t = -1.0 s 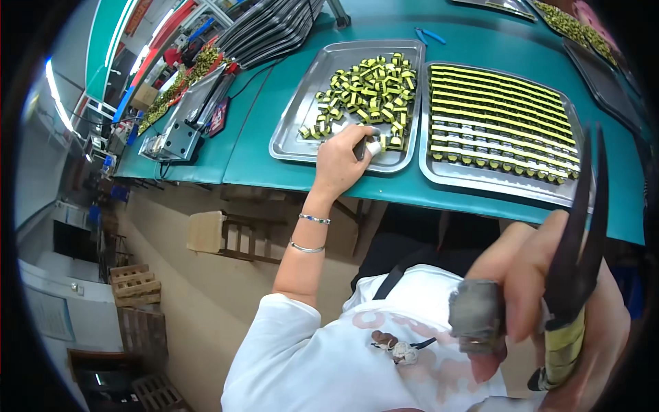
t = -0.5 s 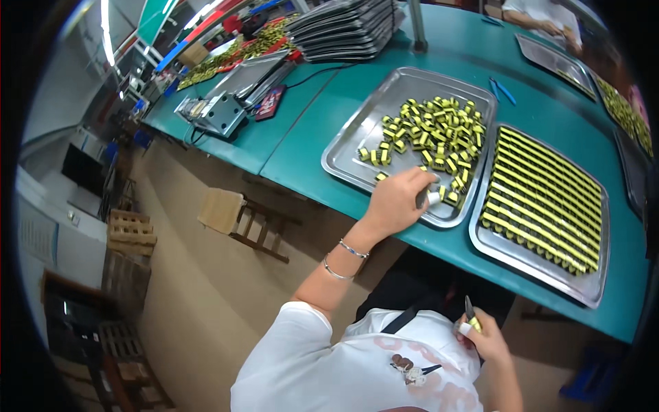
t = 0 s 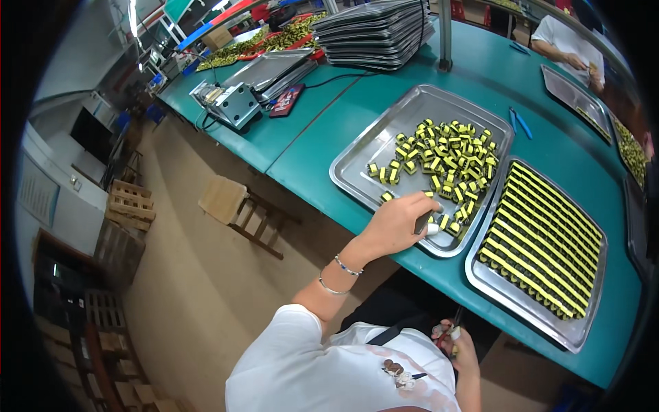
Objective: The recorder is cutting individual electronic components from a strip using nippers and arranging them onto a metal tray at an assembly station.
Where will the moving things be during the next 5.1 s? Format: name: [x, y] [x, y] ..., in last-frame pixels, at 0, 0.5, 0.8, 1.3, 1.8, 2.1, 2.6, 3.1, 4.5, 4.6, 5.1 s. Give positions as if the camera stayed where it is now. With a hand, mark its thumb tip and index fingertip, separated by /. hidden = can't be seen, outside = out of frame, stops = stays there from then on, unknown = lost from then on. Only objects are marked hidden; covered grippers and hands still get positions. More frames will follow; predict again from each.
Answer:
black tweezers with yellow-taped grip: [456, 328] [495, 356] [491, 332] [499, 330] [508, 329] [518, 316] [535, 290] [516, 313] [485, 322] [487, 321] [491, 323]
flat dark metal bar: [421, 222] [414, 211] [449, 242] [466, 272] [474, 296] [481, 291] [500, 277] [473, 286] [461, 281] stops
small yellow-and-black component: hidden [427, 203] [475, 240] [491, 276] [494, 305] [498, 300] [508, 283] [494, 287] [484, 292] stops
left hand: [424, 224]/[435, 208] [429, 214]/[432, 194] [472, 252]/[479, 230] [489, 281]/[500, 270] [489, 318]/[500, 299] [498, 313]/[501, 298] [509, 301]/[511, 284] [489, 297]/[505, 281] [487, 287]/[491, 281] [486, 289]/[488, 280] [486, 292]/[487, 279]
right hand: [450, 332]/[445, 327] [476, 354]/[482, 348] [468, 337]/[479, 325] [481, 336]/[483, 324] [496, 332]/[496, 325] [507, 322]/[503, 312] [528, 297]/[522, 286] [508, 321]/[500, 310] [485, 334]/[497, 312] [485, 334]/[497, 312] [489, 335]/[501, 316]

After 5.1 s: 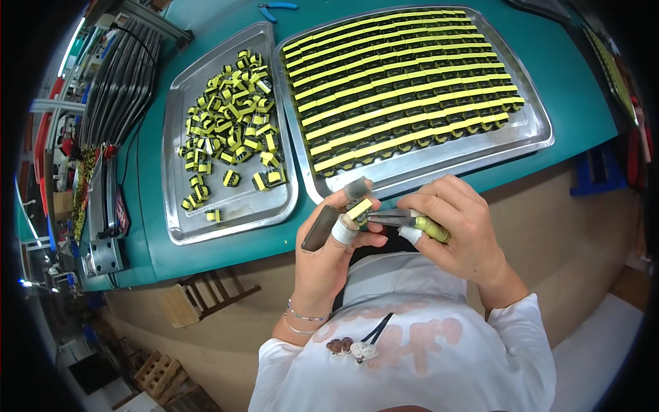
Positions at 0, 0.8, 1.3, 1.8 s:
black tweezers with yellow-taped grip: [409, 219] [409, 225] [413, 224] [421, 211]
flat dark metal bar: [319, 229] [326, 238] [330, 237] [332, 235]
small yellow-and-black component: [358, 210] [362, 217] [365, 218] [373, 219]
left hand: [351, 217]/[357, 184] [367, 230]/[352, 197] [366, 232]/[358, 198] [355, 220]/[372, 198]

